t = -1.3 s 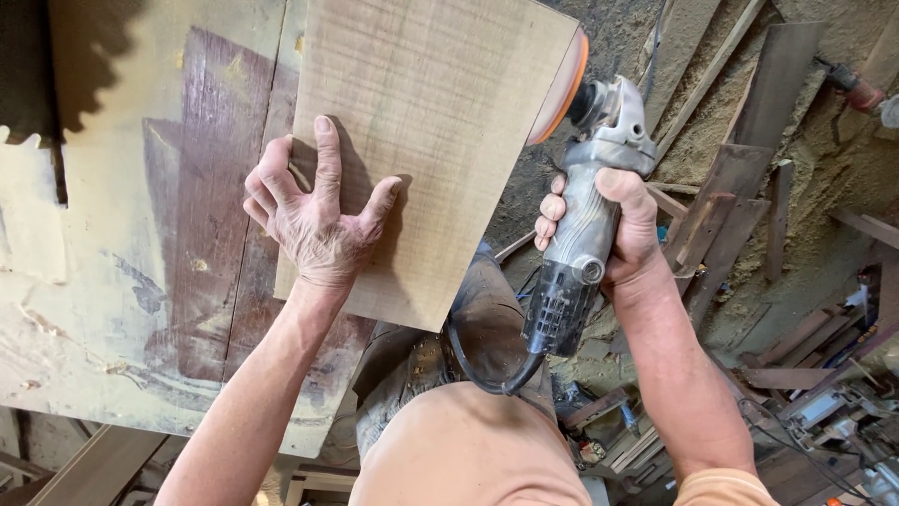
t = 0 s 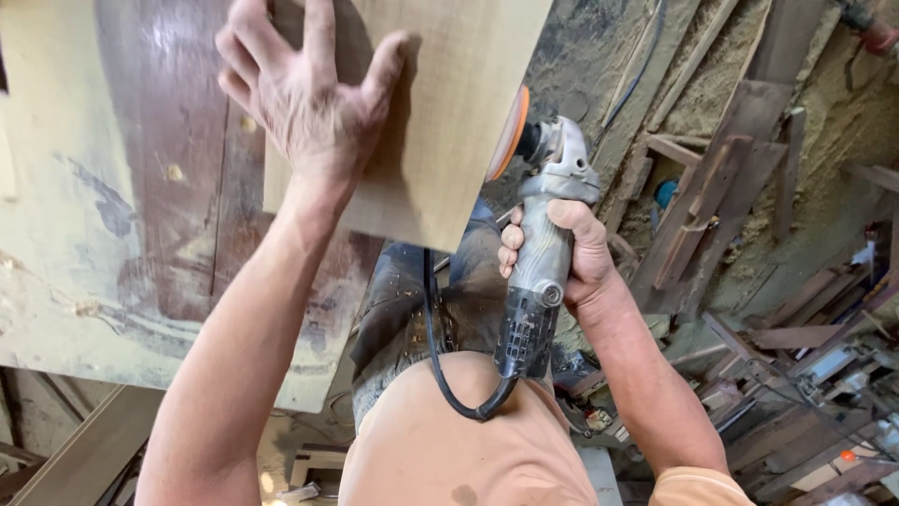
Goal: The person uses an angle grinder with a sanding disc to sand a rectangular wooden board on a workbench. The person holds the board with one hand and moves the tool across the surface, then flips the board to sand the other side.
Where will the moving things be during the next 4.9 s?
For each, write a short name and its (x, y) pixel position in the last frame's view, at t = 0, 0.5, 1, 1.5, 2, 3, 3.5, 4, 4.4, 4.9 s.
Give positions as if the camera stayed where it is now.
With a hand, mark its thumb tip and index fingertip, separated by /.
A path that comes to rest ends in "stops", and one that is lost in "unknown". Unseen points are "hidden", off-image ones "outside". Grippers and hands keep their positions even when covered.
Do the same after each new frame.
angle grinder with orange sanding disc: (545, 239) (501, 311) (500, 315) (554, 206) (649, 31) (606, 298) (625, 360) (609, 370) (612, 379) (615, 359)
light wooden board: (414, 77) (413, 61) (413, 44) (412, 25) outside (363, 143) (309, 209) (319, 214) (304, 233) (260, 206)
right hand: (552, 212)/(517, 218) (505, 285)/(475, 291) (503, 288)/(478, 292) (558, 177)/(527, 187) outside/(600, 8) (619, 285)/(583, 276) (651, 359)/(619, 338) (629, 371)/(607, 345) (634, 375)/(602, 357) (631, 348)/(597, 334)

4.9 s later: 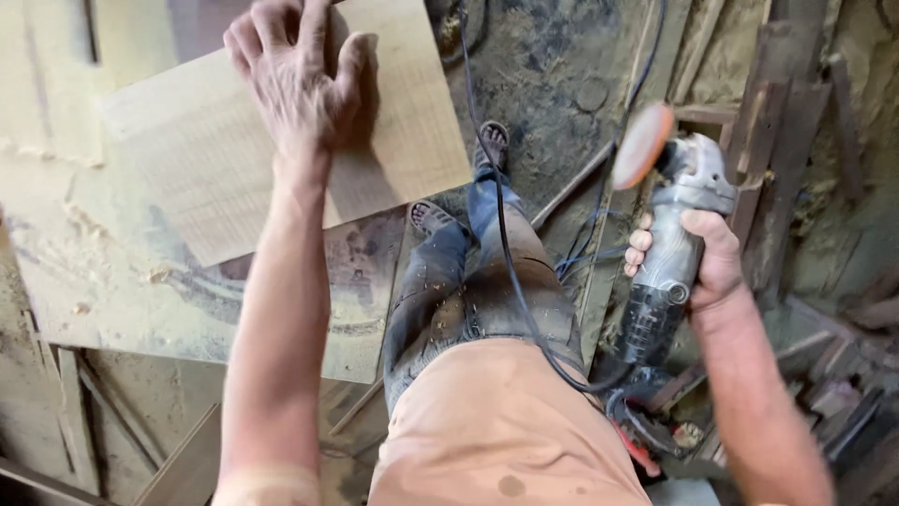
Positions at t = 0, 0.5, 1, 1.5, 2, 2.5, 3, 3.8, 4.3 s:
angle grinder with orange sanding disc: (671, 246) (576, 276) (566, 265) (565, 198) (566, 154) (569, 214) (571, 277) (566, 168) (563, 268)
light wooden board: (295, 126) (349, 156) (349, 153) (347, 146) (341, 142) (339, 151) stops
left hand: (368, 46)/outside (444, 95)/(404, 47) (439, 95)/(403, 52) (442, 94)/(400, 50) (441, 92)/(399, 48) (442, 93)/(400, 50) stops
right hand: (687, 225)/(646, 228) (575, 259)/(551, 268) (559, 251)/(539, 259) (555, 181)/(534, 194) (557, 140)/(531, 155) (562, 199)/(538, 212) (563, 260)/(540, 266) (558, 150)/(531, 166) (556, 253)/(532, 261)

